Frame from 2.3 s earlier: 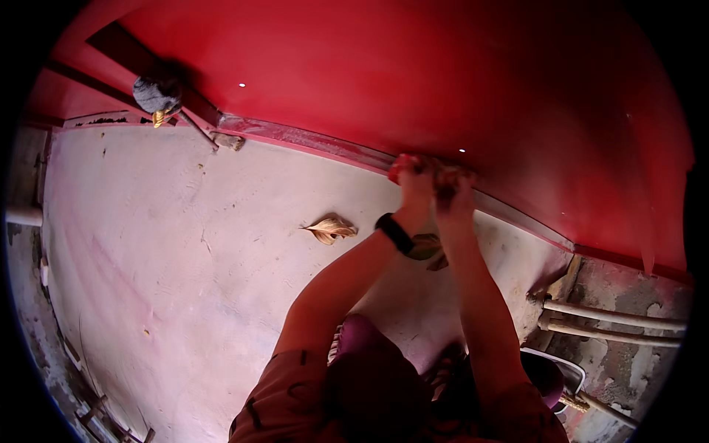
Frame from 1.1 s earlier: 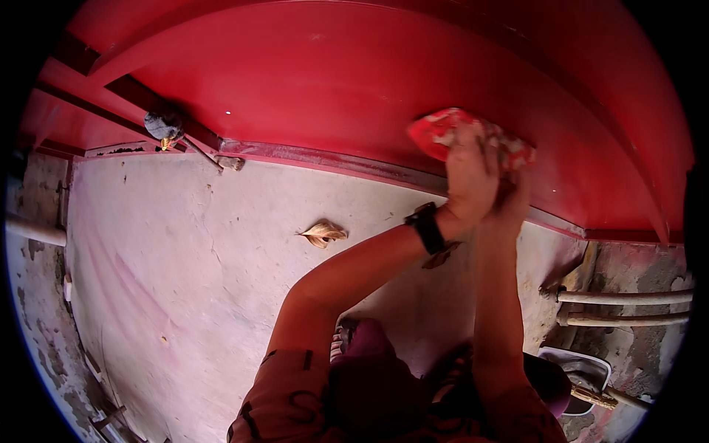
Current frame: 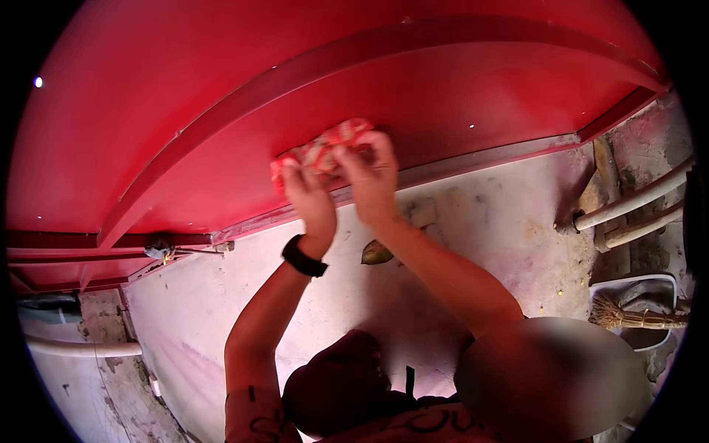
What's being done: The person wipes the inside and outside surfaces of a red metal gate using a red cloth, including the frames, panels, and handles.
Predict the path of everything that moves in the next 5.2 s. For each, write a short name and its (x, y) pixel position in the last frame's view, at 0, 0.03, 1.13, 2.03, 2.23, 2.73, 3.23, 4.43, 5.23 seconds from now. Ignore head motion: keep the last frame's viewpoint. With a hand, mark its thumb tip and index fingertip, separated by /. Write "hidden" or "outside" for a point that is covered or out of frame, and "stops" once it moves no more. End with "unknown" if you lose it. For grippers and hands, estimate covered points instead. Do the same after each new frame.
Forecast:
red patterned cloth: (323, 153) (337, 147) (425, 148) (334, 184) (317, 193) (470, 155) (295, 175) (417, 174) (434, 181)
left hand: (301, 162)/(309, 160) (321, 158)/(328, 158) (404, 154)/(406, 160) (320, 187)/(322, 187) (304, 193)/(304, 193) (456, 153)/(460, 159) (268, 188)/(272, 182) (411, 184)/(415, 157) (429, 168)/(432, 159)
right hand: (341, 147)/(356, 140) (365, 143)/(378, 138) (446, 140)/(453, 143) (350, 176)/(358, 175) (335, 183)/(342, 180) (489, 147)/(487, 149) (311, 167)/(329, 161) (466, 165)/(471, 150) (441, 186)/(450, 153)

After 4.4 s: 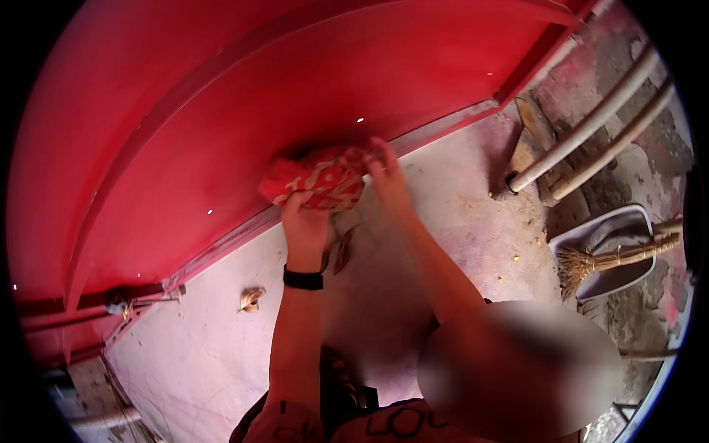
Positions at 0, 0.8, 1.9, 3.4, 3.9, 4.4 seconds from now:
red patterned cloth: (318, 181) (335, 183) (427, 157) (362, 147) (446, 75) (508, 56)
left hand: (309, 192)/(310, 165) (325, 172)/(327, 162) (392, 172)/(388, 166) (355, 137)/(351, 125) (344, 194)/(350, 191) (335, 220)/(341, 214)
right hand: (369, 159)/(374, 143) (344, 186)/(347, 152) (444, 137)/(433, 136) (382, 127)/(377, 133) (445, 80)/(452, 69) (501, 56)/(498, 55)

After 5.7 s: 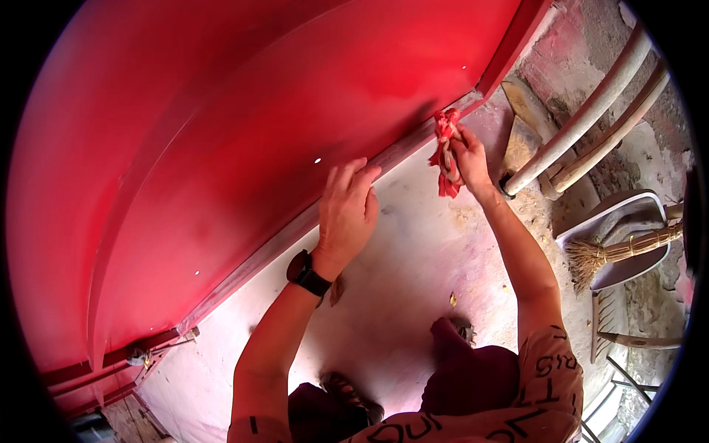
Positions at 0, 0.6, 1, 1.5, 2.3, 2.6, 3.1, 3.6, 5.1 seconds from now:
red patterned cloth: (446, 153) (476, 109) (474, 118) (487, 136) (458, 115) (470, 102) (450, 122) (440, 134) (442, 170)
left hand: (366, 191)/(373, 171) (380, 229)/(389, 218) (373, 246)/(386, 238) (394, 208)/(402, 197) (439, 98)/(453, 81) (436, 97)/(452, 81) (435, 97)/(450, 80) (433, 97)/(444, 81) (414, 113)/(415, 102)
right hand: (453, 139)/(445, 124) (472, 106)/(475, 100) (470, 129)/(477, 108) (477, 107)/(481, 105) (455, 128)/(453, 109) (468, 111)/(470, 97) (448, 128)/(446, 113) (442, 135)/(437, 119) (443, 168)/(434, 155)

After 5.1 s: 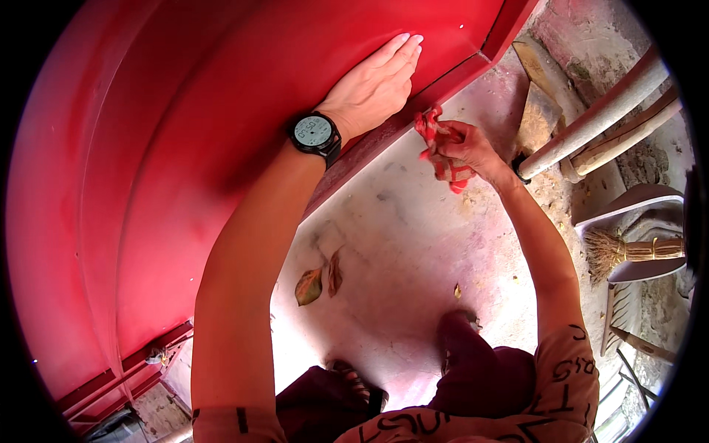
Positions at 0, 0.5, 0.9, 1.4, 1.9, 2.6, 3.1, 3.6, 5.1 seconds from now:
red patterned cloth: (441, 150) (434, 92) (432, 95) (475, 67) (463, 66) (382, 156) (338, 186) (314, 236) (323, 219)
left hand: (397, 89)/(398, 74) (398, 87)/(395, 74) (396, 86)/(390, 77) (397, 84)/(392, 81) (394, 86)/(387, 85) (374, 105)/(380, 89) (338, 130)/(343, 108) (339, 134)/(341, 119) (339, 132)/(336, 126)
right hand: (442, 148)/(432, 132) (419, 113)/(419, 94) (433, 120)/(424, 91) (481, 75)/(480, 59) (461, 90)/(453, 74) (376, 168)/(358, 156) (342, 194)/(329, 185) (299, 248)/(294, 243) (310, 228)/(300, 213)

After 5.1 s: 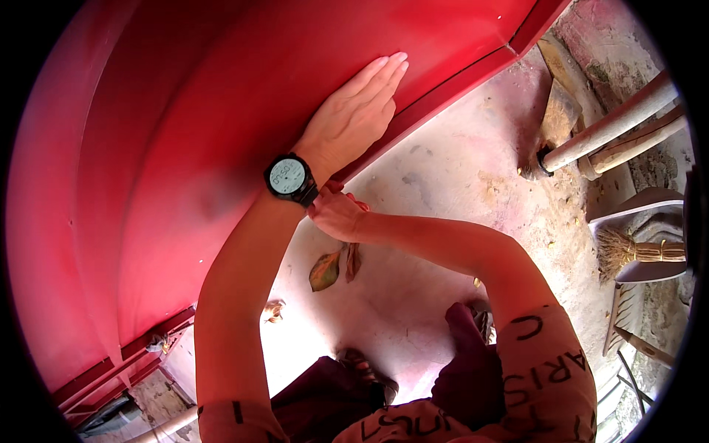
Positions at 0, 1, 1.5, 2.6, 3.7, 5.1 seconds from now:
red patterned cloth: (346, 199) (445, 93) (383, 144) (416, 189) (363, 171) (310, 208)
left hand: (383, 105)/(379, 100) (387, 105)/(402, 77) (380, 107)/(397, 80) (382, 106)/(392, 83) (289, 201)/(290, 182) (237, 258)/(235, 247)
right hand: (332, 209)/(322, 192) (444, 115)/(434, 106) (399, 152)/(393, 145) (424, 170)/(404, 162) (363, 179)/(347, 150) (303, 226)/(299, 215)

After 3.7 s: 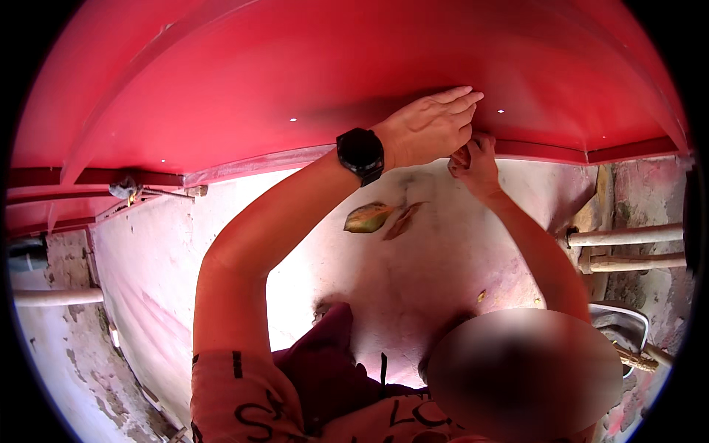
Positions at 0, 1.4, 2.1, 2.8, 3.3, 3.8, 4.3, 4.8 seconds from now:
red patterned cloth: (462, 157) (395, 155) (323, 153) (260, 163) (287, 161) (251, 158) (254, 162) (236, 170)
left hand: (451, 133)/(459, 122) (340, 144)/(345, 133) (289, 212)/(292, 200) (272, 177)/(266, 166) (284, 188)/(274, 169) (259, 179)/(251, 163) (269, 182)/(256, 167) (245, 183)/(239, 173)
right hand: (457, 163)/(462, 135) (376, 167)/(376, 155) (329, 170)/(323, 159) (271, 175)/(270, 159) (313, 171)/(300, 158) (266, 177)/(253, 164) (275, 188)/(261, 167) (283, 182)/(261, 173)

